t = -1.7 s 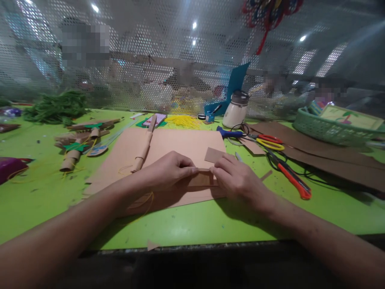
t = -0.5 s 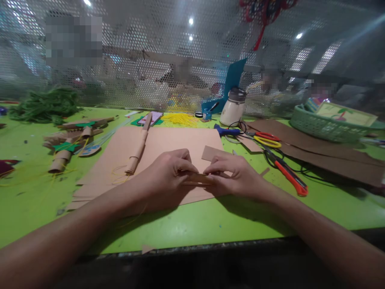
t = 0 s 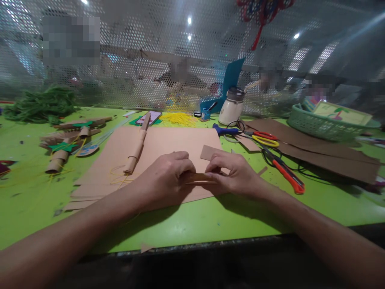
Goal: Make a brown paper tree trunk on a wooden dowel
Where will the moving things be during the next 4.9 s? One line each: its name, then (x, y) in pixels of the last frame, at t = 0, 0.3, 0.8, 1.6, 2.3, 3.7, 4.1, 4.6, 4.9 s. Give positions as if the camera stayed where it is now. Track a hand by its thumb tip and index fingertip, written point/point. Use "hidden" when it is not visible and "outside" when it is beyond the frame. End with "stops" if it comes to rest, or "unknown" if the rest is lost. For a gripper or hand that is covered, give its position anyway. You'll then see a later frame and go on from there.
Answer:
folded brown paper strip: (200, 177) (202, 177) (200, 165) (200, 171) (201, 174) stops
left hand: (195, 179)/(192, 181) (189, 173)/(189, 179) (184, 160)/(186, 165) (187, 168)/(191, 171) (187, 178)/(187, 185) (191, 175)/(191, 181) (191, 174)/(190, 181) (193, 177)/(193, 182) (194, 181)/(192, 188)
right hand: (205, 173)/(209, 179) (210, 173)/(213, 177) (218, 162)/(213, 168) (217, 168)/(214, 176) (213, 180)/(214, 186) (212, 177)/(211, 180) (212, 177)/(211, 181) (212, 177)/(210, 180) (211, 181)/(205, 184)

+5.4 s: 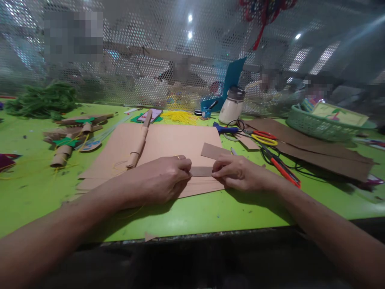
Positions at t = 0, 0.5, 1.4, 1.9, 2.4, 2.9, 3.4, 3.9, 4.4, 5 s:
left hand: (189, 181)/(182, 190) (192, 175)/(187, 180) (192, 170)/(192, 177) (198, 171)/(195, 177) (196, 174)/(192, 181) (193, 176)/(192, 181) (192, 177)/(192, 177) (203, 168)/(189, 182) (201, 171)/(195, 178) (198, 179)/(193, 182)
right hand: (221, 179)/(217, 188) (208, 176)/(209, 180) (209, 171)/(206, 176) (206, 172)/(205, 178) (210, 172)/(210, 179) unknown

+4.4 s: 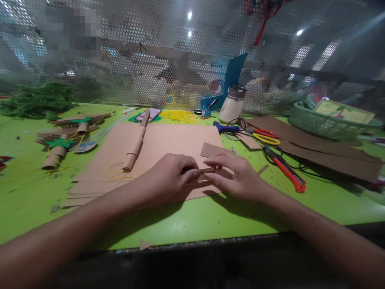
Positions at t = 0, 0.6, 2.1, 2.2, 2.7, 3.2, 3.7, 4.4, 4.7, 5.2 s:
left hand: (201, 173)/(194, 180) (197, 181)/(192, 184) (193, 171)/(194, 174) (193, 167)/(196, 169) (194, 177)/(191, 183) (196, 176)/(196, 181) (194, 175)/(193, 179) (198, 179)/(199, 183) (198, 181)/(200, 185) (193, 181)/(186, 187)
right hand: (209, 176)/(203, 168) (215, 176)/(212, 182) (214, 173)/(212, 179) (214, 170)/(212, 174) (214, 180)/(215, 188) (212, 176)/(211, 182) (213, 176)/(214, 180) (213, 177)/(212, 181) (214, 181)/(209, 187) (216, 182)/(220, 190)

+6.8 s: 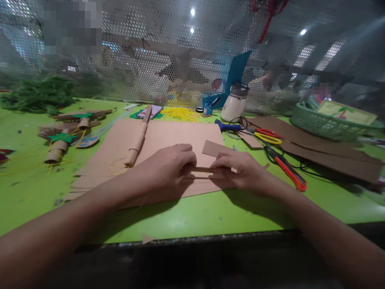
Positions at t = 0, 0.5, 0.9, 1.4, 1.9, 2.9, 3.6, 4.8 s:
left hand: (191, 169)/(190, 174) (198, 171)/(197, 178) (201, 172)/(194, 177) (200, 171)/(197, 176) (199, 176)/(197, 180) (197, 180)/(196, 186) (202, 174)/(197, 184) (199, 176)/(194, 187)
right hand: (215, 170)/(212, 176) (212, 173)/(210, 177) (206, 171)/(206, 176) (211, 172)/(210, 177) (217, 173)/(217, 179) (221, 179)/(222, 184) (217, 172)/(211, 172) (216, 169)/(221, 177)

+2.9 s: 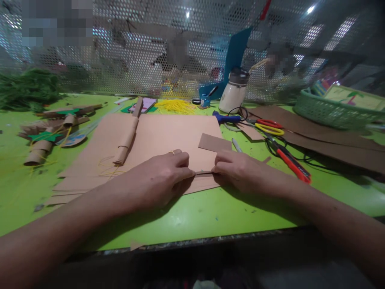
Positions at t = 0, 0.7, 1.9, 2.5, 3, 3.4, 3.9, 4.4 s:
folded brown paper strip: (203, 173) (197, 168) (200, 172) (198, 173) (199, 175) (200, 169) (202, 171) (203, 171)
left hand: (191, 179)/(191, 184) (195, 172)/(191, 182) (193, 174)/(188, 185) (189, 175)/(188, 183) (187, 176)/(186, 182) (189, 167)/(183, 174) (199, 170)/(195, 176) (197, 169)/(197, 175)
right hand: (217, 176)/(218, 180) (212, 170)/(205, 170) (211, 166)/(216, 174) (208, 177)/(211, 183) (209, 177)/(210, 179) (210, 168)/(210, 174) (209, 170)/(209, 177) (208, 171)/(208, 177)

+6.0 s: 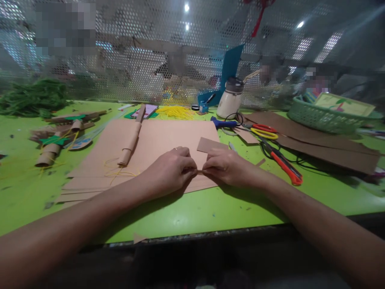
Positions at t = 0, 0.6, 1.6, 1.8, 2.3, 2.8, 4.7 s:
left hand: (197, 170)/(196, 175) (195, 169)/(194, 175) (193, 174)/(196, 169) (192, 175)/(195, 170) (187, 176)/(189, 175) unknown
right hand: (203, 170)/(204, 176) (200, 170)/(199, 177) (210, 174)/(210, 179) (212, 174)/(211, 179) (212, 175)/(211, 180) (218, 171)/(220, 177) (218, 171)/(218, 177)

